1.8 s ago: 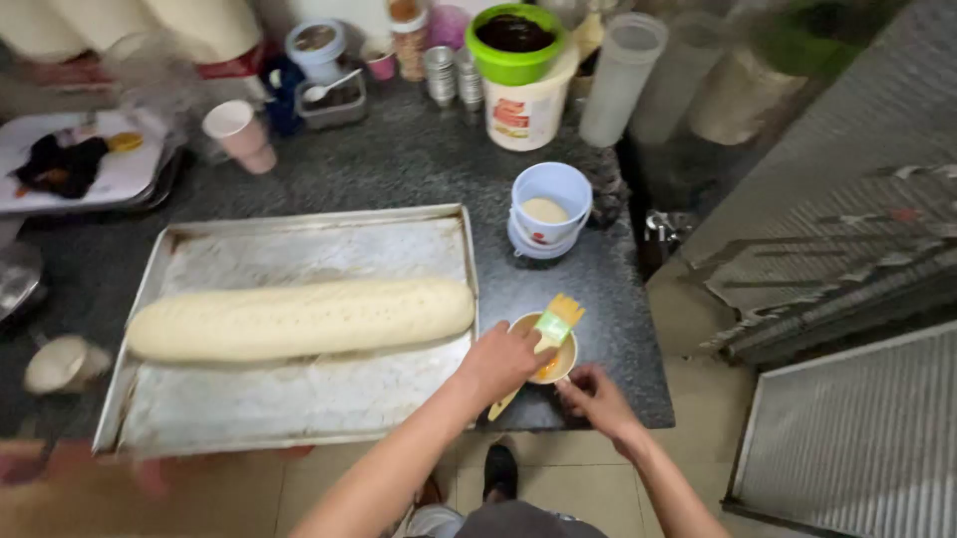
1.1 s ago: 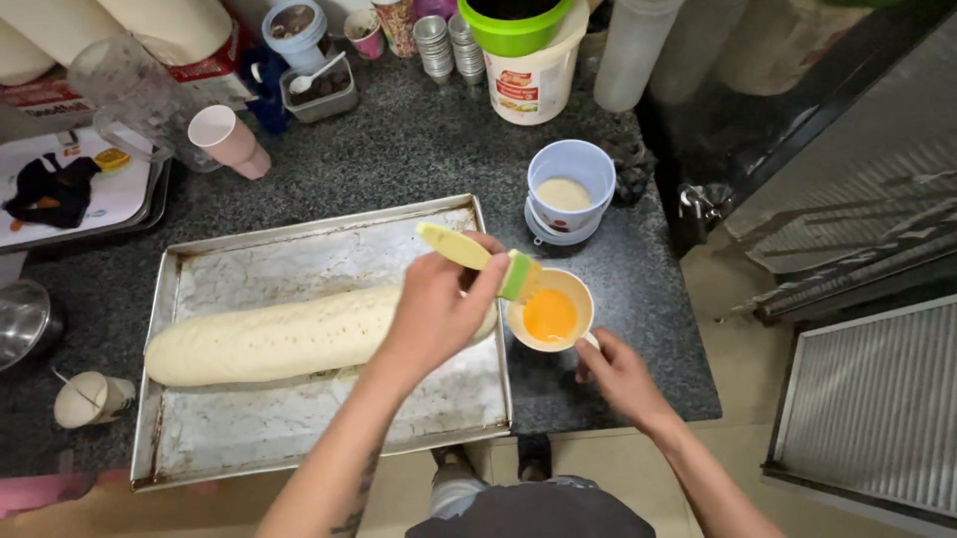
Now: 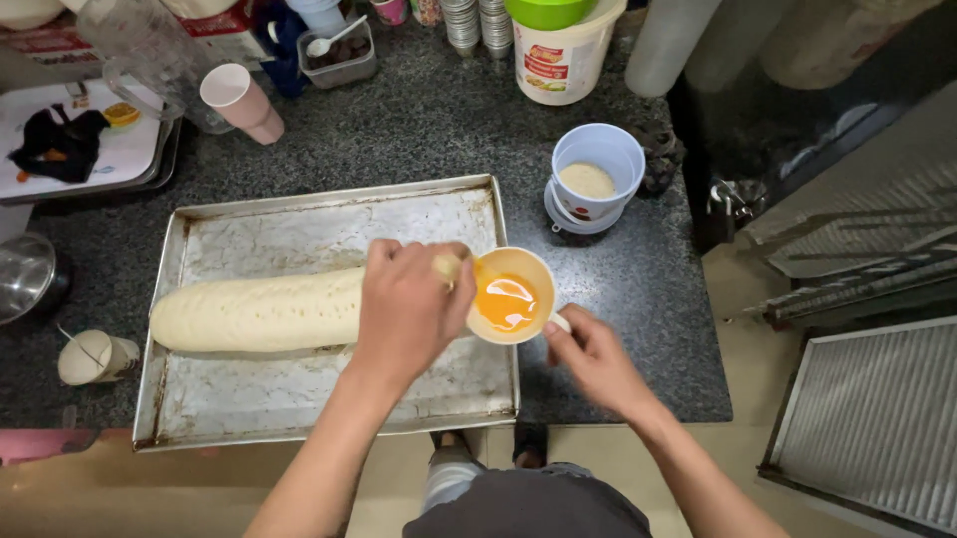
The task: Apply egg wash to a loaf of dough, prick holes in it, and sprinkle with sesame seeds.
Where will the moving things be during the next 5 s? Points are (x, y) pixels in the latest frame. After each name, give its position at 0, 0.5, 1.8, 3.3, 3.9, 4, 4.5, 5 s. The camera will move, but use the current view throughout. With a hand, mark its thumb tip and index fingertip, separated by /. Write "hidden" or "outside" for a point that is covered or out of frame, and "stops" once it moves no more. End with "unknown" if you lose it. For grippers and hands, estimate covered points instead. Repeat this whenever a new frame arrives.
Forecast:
yellow and green pastry brush: (461, 269) (465, 221) (355, 250) (485, 285) (496, 316) (461, 296) (404, 314) (367, 289)
cream cup of egg wash: (510, 296) (595, 275) (586, 258) (533, 324) (525, 321) (533, 315) (605, 297) (604, 300)
left hand: (463, 267)/(465, 255) (468, 215)/(469, 227) (368, 254)/(372, 265) (500, 296)/(489, 308) (491, 312)/(495, 295) (475, 297)/(477, 281) (423, 306)/(422, 306) (386, 276)/(394, 297)
right hand: (546, 327)/(553, 353) (627, 312)/(619, 335) (618, 291)/(608, 310) (572, 361)/(573, 381) (559, 358)/(561, 385) (572, 354)/(573, 379) (639, 335)/(630, 356) (641, 339)/(631, 360)

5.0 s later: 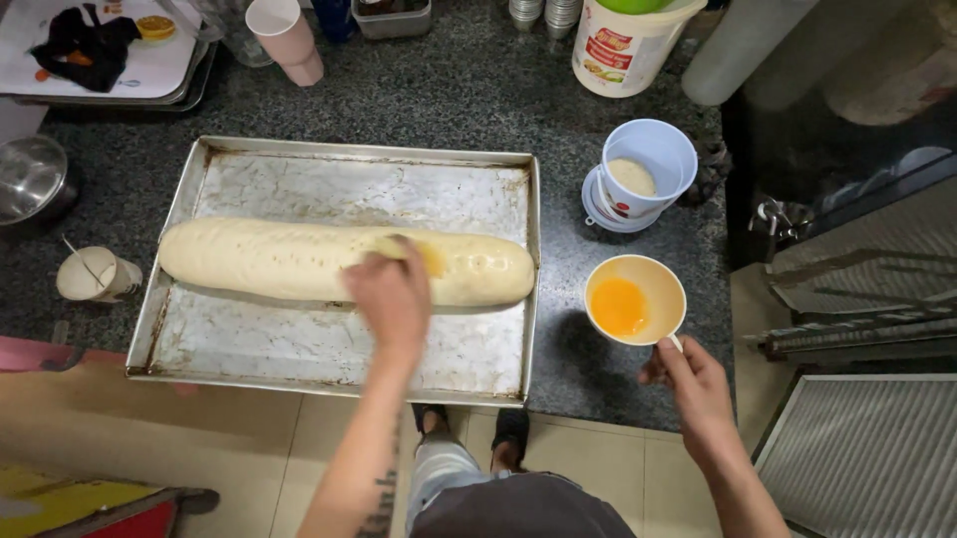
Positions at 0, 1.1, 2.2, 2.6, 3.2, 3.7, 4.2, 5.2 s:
yellow and green pastry brush: (407, 253) (288, 264) (216, 264) (414, 283) (496, 268) (538, 292) (471, 314) (428, 335)
cream cup of egg wash: (634, 299) (623, 296) (572, 303) (584, 305) (587, 314) (551, 335) (569, 324) (618, 324)
left hand: (428, 242)/(432, 265) (309, 269)/(307, 252) (248, 256)/(249, 248) (417, 300)/(423, 279) (514, 270)/(516, 264) (552, 305)/(530, 318) (489, 306)/(498, 292) (438, 340)/(437, 328)
right hand: (667, 341)/(653, 361) (659, 337)/(645, 356) (603, 345)/(588, 363) (618, 348)/(604, 362) (627, 353)/(616, 370) (586, 370)/(591, 399) (607, 363)/(597, 381) (658, 363)/(646, 384)

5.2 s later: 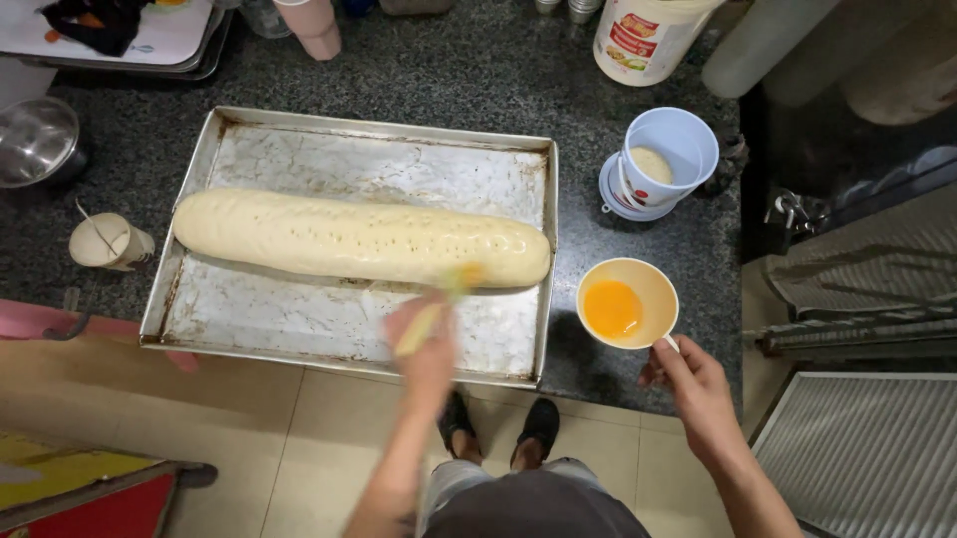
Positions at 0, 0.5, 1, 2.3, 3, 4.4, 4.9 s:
yellow and green pastry brush: (438, 305) (411, 303) (404, 302) (245, 264) (359, 261) (276, 123) (306, 140)
cream cup of egg wash: (627, 303) (606, 288) (587, 285) (558, 280) (530, 257) (383, 203) (443, 200)
left hand: (448, 311)/(447, 299) (421, 310)/(421, 298) (410, 302)/(416, 314) (257, 267)/(255, 245) (346, 277)/(352, 242) (289, 120)/(294, 117) (298, 129)/(302, 146)
right hand: (664, 343)/(652, 363) (644, 327)/(631, 347) (625, 320)/(614, 344) (589, 319)/(576, 338) (565, 292)/(557, 313) (410, 236)/(407, 256) (466, 235)/(455, 248)

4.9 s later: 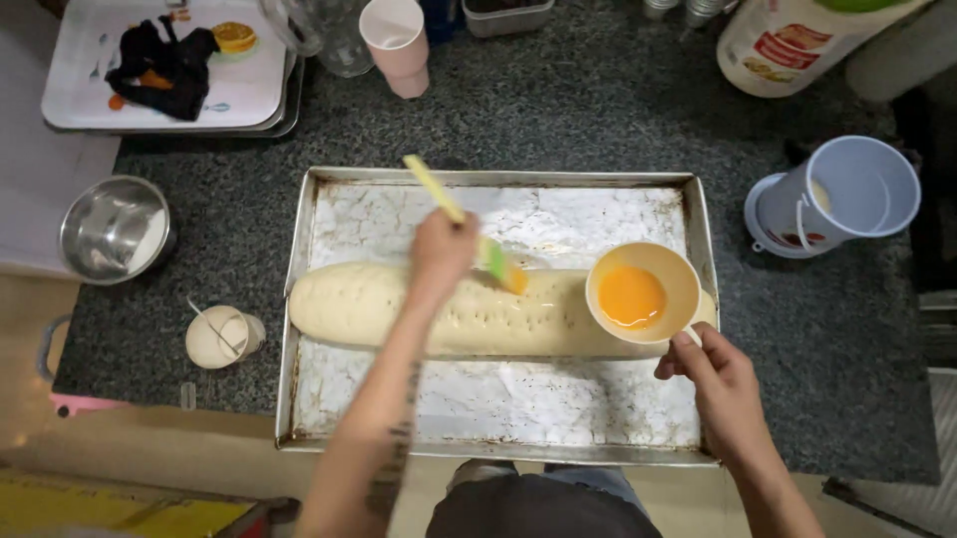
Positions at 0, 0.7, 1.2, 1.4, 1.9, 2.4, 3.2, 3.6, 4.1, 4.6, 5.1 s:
yellow and green pastry brush: (467, 226) (396, 223) (274, 236) (358, 247) (251, 226) (272, 230) (429, 256) (477, 263) (683, 310) (690, 340) (598, 352)
cream cup of egg wash: (641, 293) (699, 278) (641, 261) (612, 261) (603, 264) (650, 273) (704, 310) (759, 320) (715, 338) (671, 362) (607, 341)
left hand: (462, 217)/(460, 231) (413, 220)/(414, 234) (291, 231)/(291, 250) (348, 267)/(342, 257) (264, 232)/(263, 243) (300, 231)/(299, 243) (423, 277)/(425, 264) (496, 286)/(488, 281) (720, 318)/(705, 327) (711, 352)/(685, 355) (608, 347)/(611, 331)
right hand: (682, 339)/(664, 350) (734, 323)/(710, 336) (679, 304)/(660, 317) (650, 303)/(631, 316) (639, 305)/(620, 317) (686, 318)/(666, 329) (748, 357)/(723, 368) (803, 371)/(781, 385) (766, 383)/(753, 402) (725, 404)/(716, 421) (664, 383)/(651, 394)

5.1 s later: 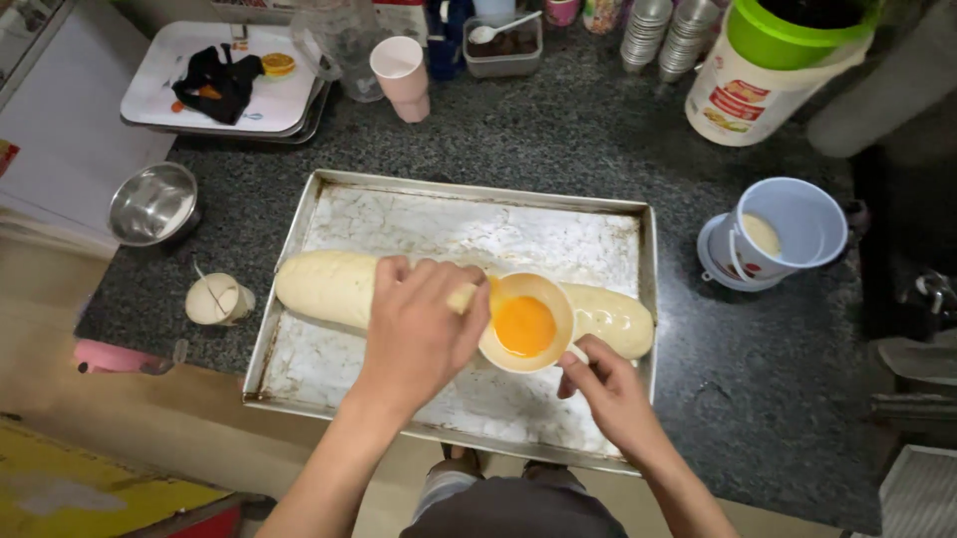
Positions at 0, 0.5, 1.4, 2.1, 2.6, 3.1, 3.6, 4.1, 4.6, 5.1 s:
yellow and green pastry brush: (473, 296) (320, 280) (379, 300) (460, 306) (562, 360) (492, 343) (472, 261) (410, 228) (551, 271) (525, 336)
cream cup of egg wash: (525, 321) (535, 280) (505, 261) (615, 295) (653, 325) (675, 341) (728, 365) (739, 366) (750, 363) (637, 339)
left hand: (483, 294)/(482, 277) (322, 275)/(325, 275) (361, 290)/(371, 273) (457, 324)/(471, 304) (537, 347)/(550, 340) (468, 354)/(484, 330) (469, 278)/(474, 270) (434, 239)/(433, 248) (553, 264)/(552, 279) (537, 343)/(536, 334)
right hand: (570, 360)/(562, 372) (567, 321)/(556, 341) (533, 296)/(519, 316) (646, 339)/(627, 351) (687, 371)/(667, 385) (715, 390)/(694, 403) (768, 415)/(747, 434) (779, 417)/(753, 423) (788, 413)/(765, 427) (675, 385)/(659, 400)

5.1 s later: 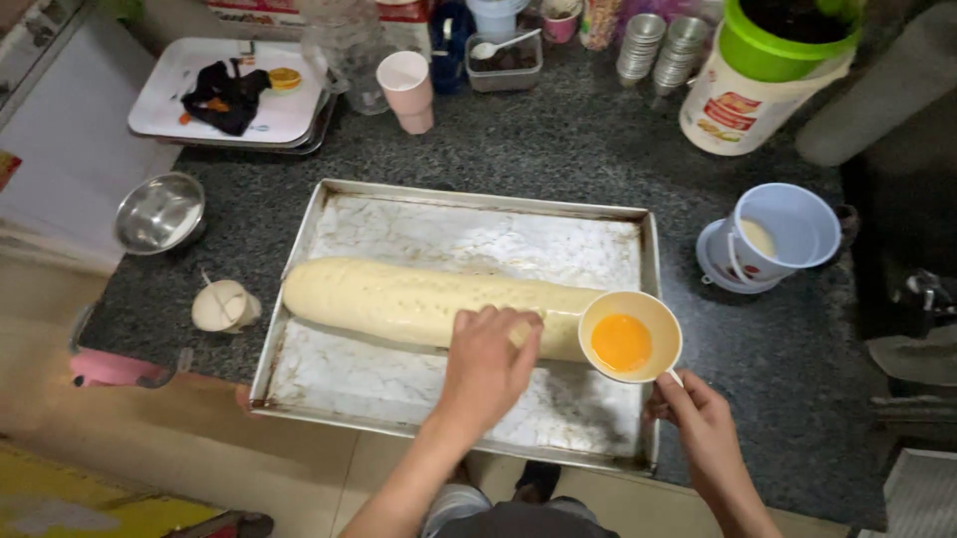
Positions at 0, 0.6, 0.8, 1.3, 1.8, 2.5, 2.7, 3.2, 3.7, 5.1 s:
yellow and green pastry brush: (522, 330) (343, 271) (330, 273) (209, 284) (203, 311) (323, 375) (230, 331) (255, 339) (273, 350) (439, 314)
cream cup of egg wash: (630, 336) (417, 321) (386, 323) (407, 315) (443, 302) (436, 297) (442, 301) (475, 306) (525, 313) (567, 356)
left hand: (533, 336)/(532, 329) (354, 278)/(357, 285) (335, 280)/(330, 286) (240, 279)/(243, 269) (230, 311)/(230, 303) (323, 358)/(324, 363) (245, 325)/(248, 326) (267, 338)/(269, 325) (288, 343)/(290, 332) (460, 318)/(470, 314)
right hand: (666, 380)/(652, 395) (454, 354)/(449, 368) (422, 353)/(420, 365) (441, 352)/(436, 351) (470, 338)/(461, 356) (464, 329)/(454, 349) (474, 332)/(467, 351) (510, 335)/(501, 357) (563, 347)/(553, 367) (608, 399)/(599, 410)

